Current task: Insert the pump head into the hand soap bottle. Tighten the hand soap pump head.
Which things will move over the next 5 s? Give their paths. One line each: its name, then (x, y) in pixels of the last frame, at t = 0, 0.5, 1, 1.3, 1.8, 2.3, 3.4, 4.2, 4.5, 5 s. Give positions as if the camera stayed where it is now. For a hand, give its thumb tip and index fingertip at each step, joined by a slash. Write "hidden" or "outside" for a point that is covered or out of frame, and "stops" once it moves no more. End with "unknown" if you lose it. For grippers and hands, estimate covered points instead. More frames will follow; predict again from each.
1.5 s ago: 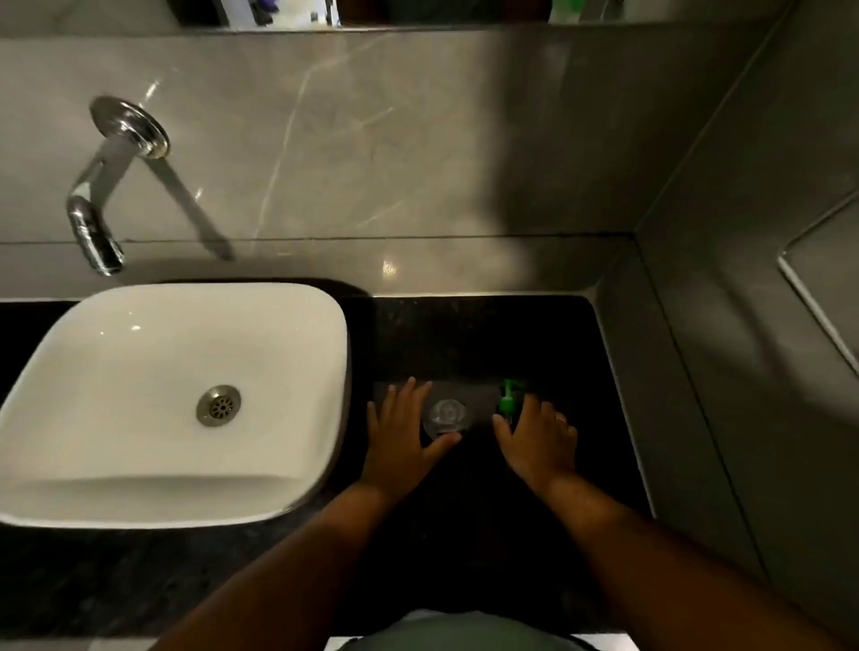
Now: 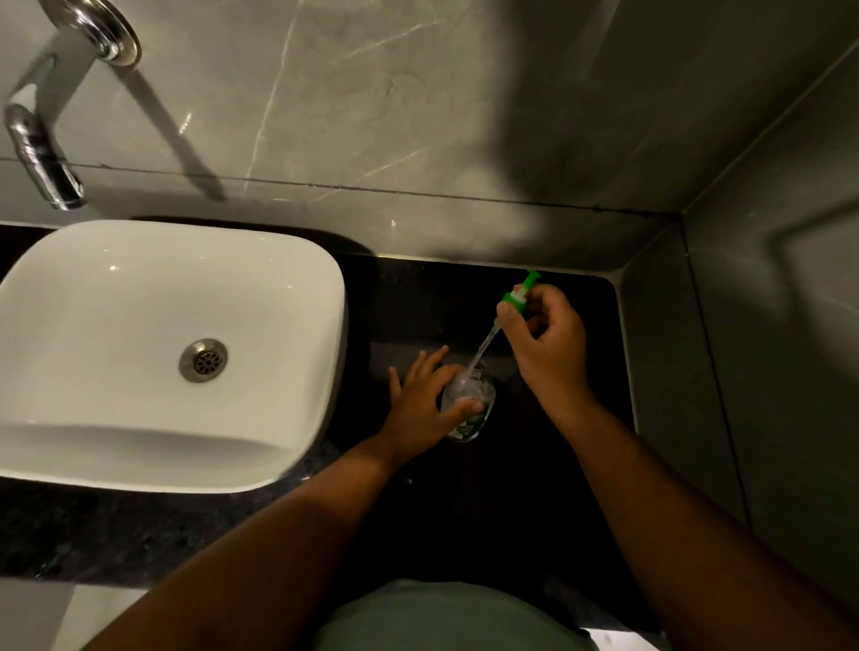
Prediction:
green soap pump head: (517, 298) (532, 286) (534, 278) (479, 356) (478, 356) (488, 363) (471, 355) (472, 354) stops
right hand: (502, 303)/(514, 292) (520, 287)/(530, 280) (523, 280)/(534, 272) (466, 371)/(474, 354) (469, 377)/(495, 331) (453, 377)/(489, 326) (471, 376)/(484, 329) (465, 372)/(475, 322) (462, 368)/(453, 346) (457, 363)/(456, 359)

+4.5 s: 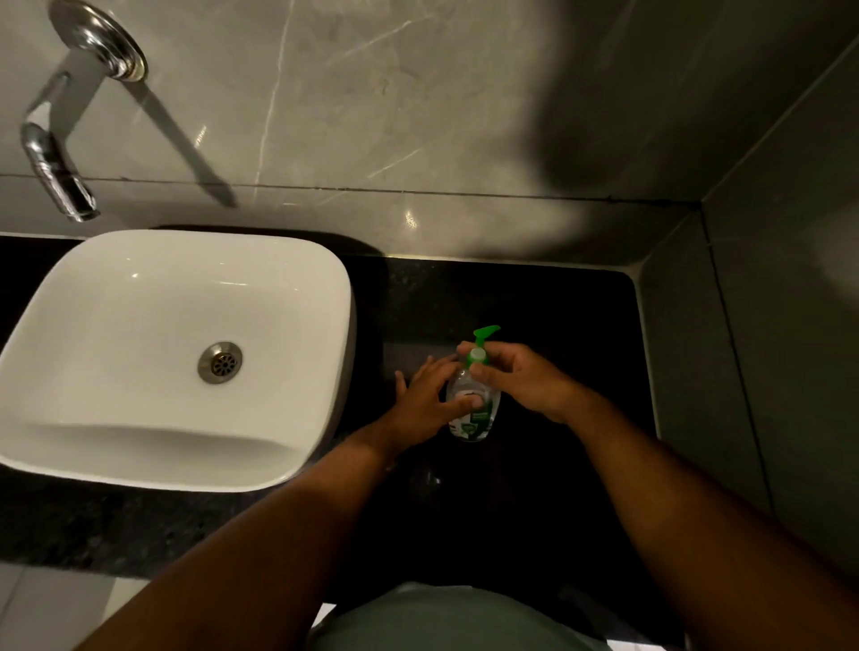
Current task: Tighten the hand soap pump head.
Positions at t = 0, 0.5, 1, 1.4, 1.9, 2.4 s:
green soap pump head: (479, 349) (483, 350) (477, 352) (474, 376) (482, 392) (483, 396)
left hand: (482, 394)/(475, 357) (484, 395)/(471, 364) (475, 396)/(462, 369) (464, 399)/(458, 362) (493, 411)/(477, 369) (493, 413)/(478, 370)
right hand: (470, 369)/(461, 346) (464, 363)/(463, 359) (458, 365)/(471, 353) (449, 399)/(467, 374) (487, 388)/(494, 366) (482, 383)/(482, 383)

